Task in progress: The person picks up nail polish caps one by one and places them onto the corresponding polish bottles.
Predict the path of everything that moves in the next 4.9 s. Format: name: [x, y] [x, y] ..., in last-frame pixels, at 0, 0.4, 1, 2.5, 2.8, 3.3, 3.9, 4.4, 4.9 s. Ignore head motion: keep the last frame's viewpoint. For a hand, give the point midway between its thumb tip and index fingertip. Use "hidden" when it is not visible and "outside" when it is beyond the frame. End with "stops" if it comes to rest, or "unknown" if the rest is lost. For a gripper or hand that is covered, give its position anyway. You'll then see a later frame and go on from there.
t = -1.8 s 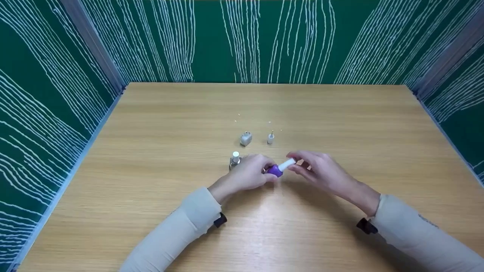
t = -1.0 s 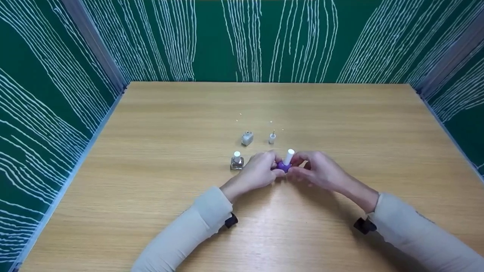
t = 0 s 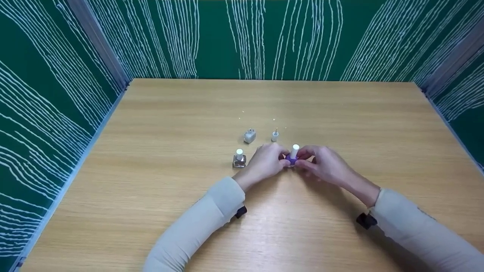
purple nail polish bottle with white cap: [293, 157] [288, 158] [284, 159] stops
left hand: [301, 159] [297, 159] [292, 160] [285, 146] [278, 132] [257, 125] [261, 132] [264, 135] [265, 136]
right hand: [305, 161] [300, 160] [297, 161] [308, 158] [317, 157] [322, 157] [328, 161] [328, 156] [324, 159]

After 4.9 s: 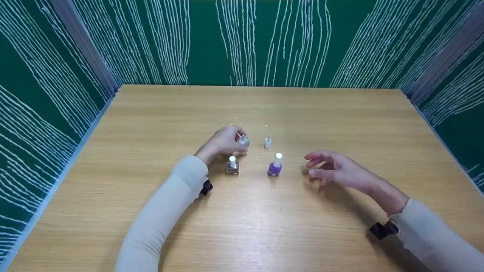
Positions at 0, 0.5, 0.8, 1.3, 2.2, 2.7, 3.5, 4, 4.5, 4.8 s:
silver nail polish bottle: [244, 142] [244, 144] [243, 144] [243, 145] [239, 145] [235, 142] [215, 156] [217, 176] [237, 204] [245, 216]
left hand: [257, 142] [256, 146] [255, 146] [254, 146] [250, 148] [248, 146] [228, 159] [230, 179] [248, 207] [256, 218]
right hand: [316, 165] [313, 165] [311, 164] [308, 166] [305, 169] [306, 166] [301, 150] [292, 143] [277, 142] [274, 143]

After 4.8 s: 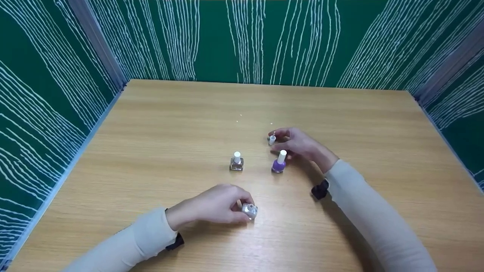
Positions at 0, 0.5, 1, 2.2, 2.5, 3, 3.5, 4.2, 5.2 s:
silver nail polish bottle: [250, 211] [258, 201] [260, 193] [265, 198] [265, 197] [266, 194] [270, 191] [265, 191] [269, 186]
white nail polish brush cap: [272, 140] [272, 140] [272, 141] [288, 140] [297, 141] [313, 153] [318, 167] [308, 175] [308, 177]
left hand: [260, 214] [269, 203] [273, 196] [277, 201] [277, 201] [278, 198] [282, 194] [278, 195] [282, 190]
right hand: [279, 140] [278, 140] [279, 142] [294, 140] [305, 141] [319, 155] [323, 170] [314, 179] [314, 181]

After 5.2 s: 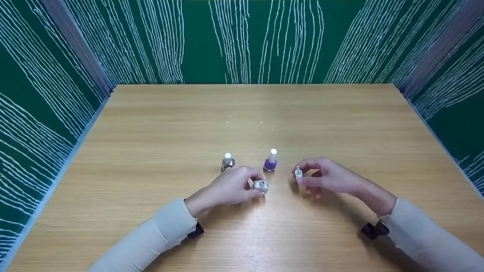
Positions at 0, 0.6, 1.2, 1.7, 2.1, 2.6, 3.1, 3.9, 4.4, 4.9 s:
white nail polish brush cap: [299, 175] [295, 179] [289, 182] [285, 182] [285, 179] [286, 183] [286, 179] [288, 179] [286, 172] [284, 173]
right hand: [305, 178] [301, 181] [295, 183] [292, 185] [292, 182] [294, 186] [293, 180] [297, 180] [296, 173] [294, 173]

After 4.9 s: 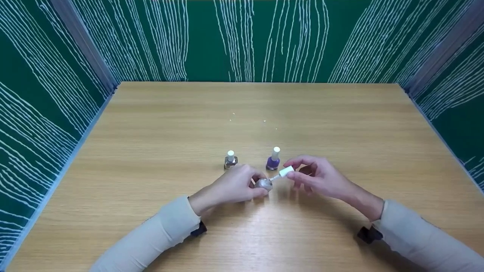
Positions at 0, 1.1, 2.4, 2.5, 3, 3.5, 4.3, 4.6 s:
white nail polish brush cap: [287, 172] [283, 176] [275, 181] stops
right hand: [296, 172] [293, 176] [285, 181] [285, 181] [287, 184] [296, 181] [291, 182] [291, 184]

